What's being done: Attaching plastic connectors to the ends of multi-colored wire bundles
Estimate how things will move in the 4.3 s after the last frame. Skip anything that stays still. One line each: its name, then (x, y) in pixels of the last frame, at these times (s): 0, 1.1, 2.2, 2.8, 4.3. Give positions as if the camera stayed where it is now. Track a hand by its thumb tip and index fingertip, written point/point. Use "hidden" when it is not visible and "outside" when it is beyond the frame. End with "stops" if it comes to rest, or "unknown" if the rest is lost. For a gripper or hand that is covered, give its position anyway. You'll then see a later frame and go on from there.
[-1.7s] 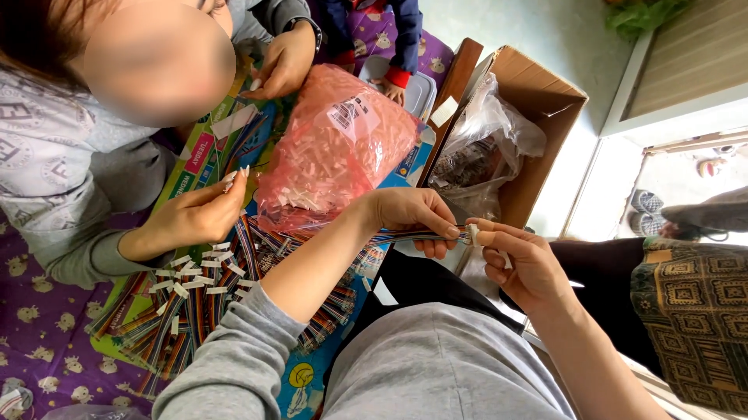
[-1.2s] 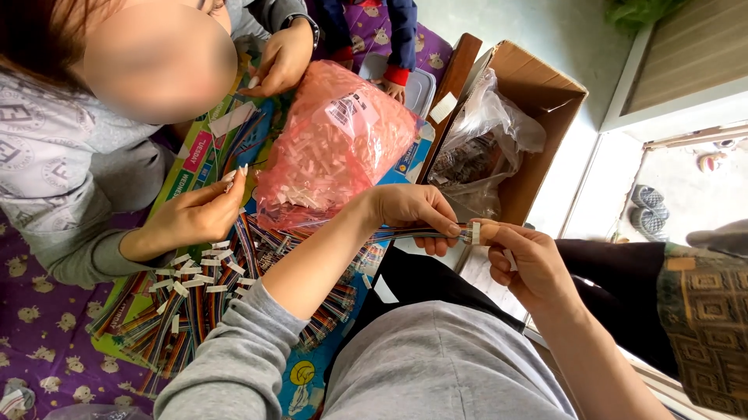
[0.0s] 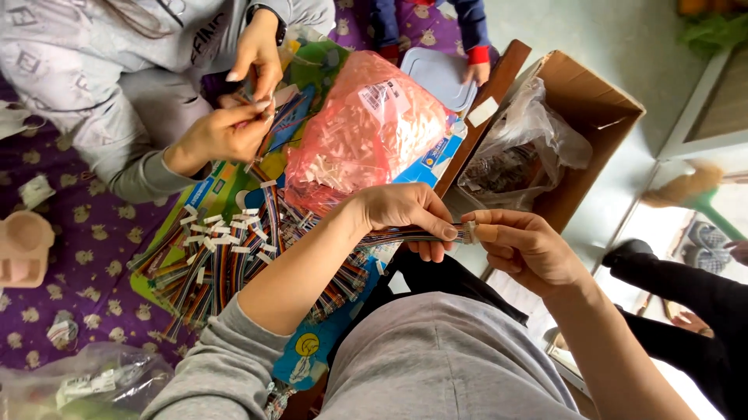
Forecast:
multi-colored wire bundle: (409, 234) (366, 261) (358, 268) (355, 265) (273, 200)
small white plastic connector: (472, 232) (422, 237) (404, 241) (397, 239) (261, 168)
left hand: (455, 238)/(453, 246) (434, 265)/(428, 276) (416, 266)/(419, 284) (404, 254)/(402, 272) (232, 258)/(218, 251)
right hand: (480, 235)/(467, 219) (444, 251)/(437, 243) (428, 256)/(429, 252) (415, 251)/(416, 247) (373, 258)/(374, 264)

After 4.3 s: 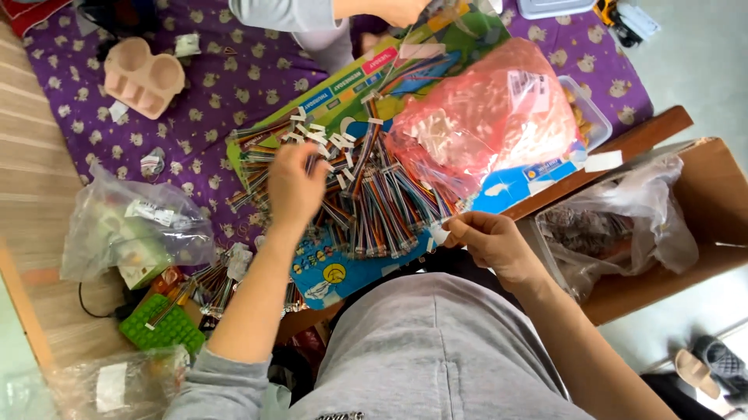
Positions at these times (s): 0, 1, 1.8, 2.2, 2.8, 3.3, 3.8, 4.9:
bunch of wire bundles with white connectors: (292, 163) (292, 163) (299, 172) (306, 174) (293, 176) (294, 174) (244, 187) (201, 142)
left hand: (325, 161)/(318, 150) (344, 184)/(345, 182) (300, 182)/(261, 117) (299, 182)/(263, 147) (295, 178)/(241, 134) (290, 188)/(270, 194) (235, 182)/(221, 207) (194, 146)/(192, 162)
right hand: (449, 221)/(445, 228) (427, 232)/(422, 238) (314, 214)/(332, 207) (298, 209)/(320, 200) (293, 211)/(322, 193) (284, 208)/(310, 184) (263, 201)/(266, 172) (272, 142)/(272, 137)

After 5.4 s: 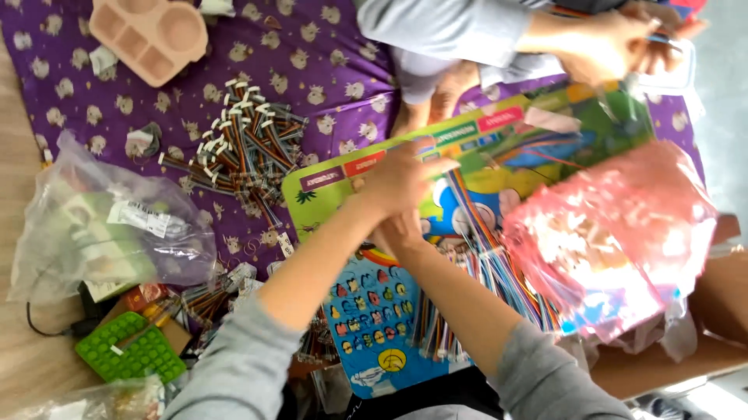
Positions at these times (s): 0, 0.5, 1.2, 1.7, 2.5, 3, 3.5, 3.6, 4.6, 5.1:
multi-colored wire bundle: (467, 208) (392, 184) hidden hidden hidden hidden hidden hidden hidden hidden
handful of white plastic connectors: hidden hidden hidden hidden (594, 250) (565, 230) hidden hidden outside hidden
multi-colored wire bundle: hidden hidden hidden hidden hidden hidden hidden hidden (568, 359) (604, 335)
left hand: (435, 178)/(453, 162) (384, 211)/(388, 206) (486, 339)/(478, 313) (478, 342)/(466, 318) (520, 360)/(511, 348) (518, 357)/(503, 333) (519, 352)/(505, 348) (526, 358)/(509, 353) (587, 381)/(593, 387) outside/(657, 418)
right hand: (361, 222)/(356, 205) (513, 381)/(497, 369) (559, 298)/(556, 299) (528, 210)/(558, 185) (622, 222)/(607, 224) (580, 209)/(564, 208) (571, 327)/(557, 337) (542, 345)/(534, 344) (582, 385)/(573, 405) (585, 390)/(587, 404)

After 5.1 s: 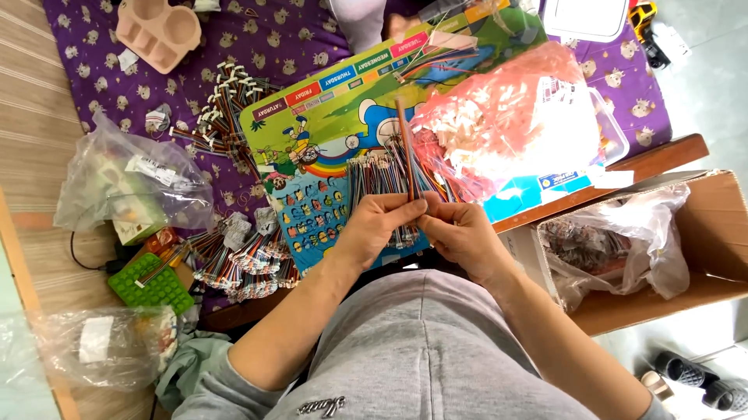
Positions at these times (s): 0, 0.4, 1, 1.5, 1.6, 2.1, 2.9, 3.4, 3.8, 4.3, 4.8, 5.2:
handful of white plastic connectors: hidden hidden hidden hidden hidden hidden (458, 225) (455, 231) (454, 216) (462, 219) (478, 218) (484, 215)
multi-colored wire bundle: (410, 157) (391, 180) (421, 227) (414, 229) (418, 227) (401, 224) (389, 230) (389, 225) (382, 203) (375, 207) (371, 221) (375, 219)
small white plastic connector: hidden hidden hidden hidden hidden hidden hidden hidden (427, 187) (428, 197) (436, 212) (441, 210)
left hand: (429, 203)/(436, 206) (391, 148)/(401, 143) (454, 191)/(448, 206) (446, 203)/(447, 202) (446, 204)/(448, 203) (439, 195)/(441, 195) (417, 206)/(423, 209) (420, 214)/(424, 223) (422, 200)/(424, 208) (423, 204)/(423, 213) (416, 225)/(415, 230) (422, 223)/(422, 230)
right hand: (419, 220)/(422, 232) (416, 228)/(416, 234) (446, 174)/(444, 193) (438, 164)/(440, 193) (448, 168)/(450, 199) (449, 166)/(439, 177) (433, 203)/(430, 198) (423, 214)/(419, 196) (423, 195)/(419, 188) (427, 203)/(429, 200) (442, 216)/(439, 205) (447, 214)/(444, 204)

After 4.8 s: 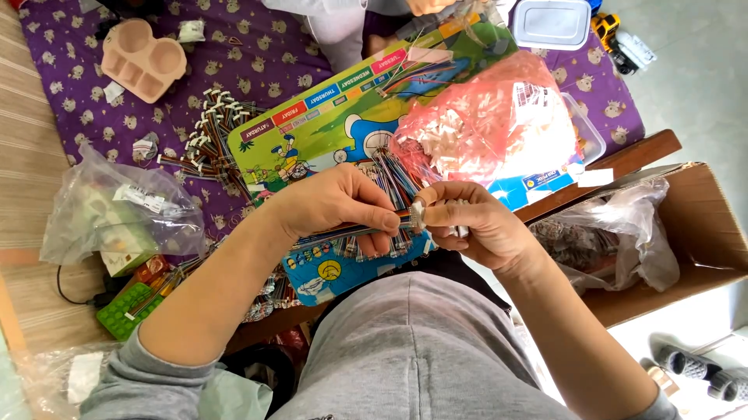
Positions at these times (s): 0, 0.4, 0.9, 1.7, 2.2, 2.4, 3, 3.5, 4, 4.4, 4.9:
handful of white plastic connectors: (458, 218) (463, 215) (471, 212) (479, 216) (482, 211) (480, 208) (477, 214) (466, 221) (462, 217) (441, 212) (439, 217)
multi-colored wire bundle: (354, 229) (358, 226) (367, 224) (379, 224) (382, 219) (380, 220) (377, 227) (376, 230) (383, 214) (374, 212) (289, 172)
small white plastic connector: (417, 216) (422, 213) (430, 212) (443, 213) (445, 213) (443, 212) (440, 217) (430, 221) (429, 207) (405, 202) (305, 138)
left hand: (397, 228)/(397, 233) (404, 226)/(404, 233) (409, 226)/(413, 232) (419, 227)/(416, 241) (428, 227)/(419, 241) (427, 230)/(418, 243) (424, 227)/(419, 240) (419, 230)/(422, 244) (415, 215)/(415, 239) (399, 213)/(401, 235) (359, 193)/(356, 180)
right hand: (423, 219)/(420, 208) (428, 216)/(424, 207) (433, 216)/(432, 207) (437, 219)/(440, 212) (438, 217)/(437, 212) (438, 215)/(438, 211) (439, 216)/(439, 214) (430, 224)/(431, 217) (427, 210)/(429, 205) (408, 205)/(409, 205) (391, 250)/(407, 242)

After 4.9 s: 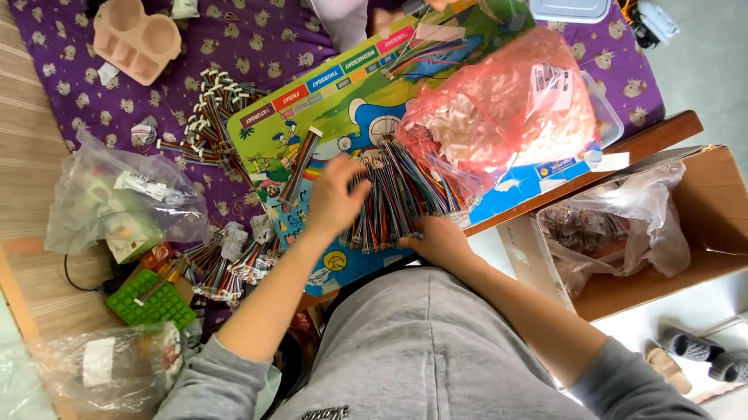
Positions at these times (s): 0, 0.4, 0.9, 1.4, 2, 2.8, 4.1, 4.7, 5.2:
handful of white plastic connectors: (452, 212) (450, 216) (448, 220) (457, 231) (460, 240) (477, 195) hidden (465, 233) (478, 241)
multi-colored wire bundle: hidden (410, 184) (402, 153) (393, 173) (394, 185) (399, 243) (395, 244) (378, 248) (369, 240)
left hand: (366, 182)/(364, 169) (393, 218)/(399, 211) (422, 198)/(433, 195) (405, 168)/(418, 162) (382, 129)/(399, 126) (431, 214)/(439, 216) (437, 216)/(440, 220) (424, 232)/(431, 231) (423, 237)/(425, 239)
right hand: (399, 241)/(416, 231) (427, 217)/(426, 225) (418, 221)/(427, 230) (424, 234)/(434, 242) (425, 241)/(430, 247) (430, 190)/(428, 188) (445, 181)/(429, 187) (435, 207)/(425, 194) (442, 220)/(437, 215)

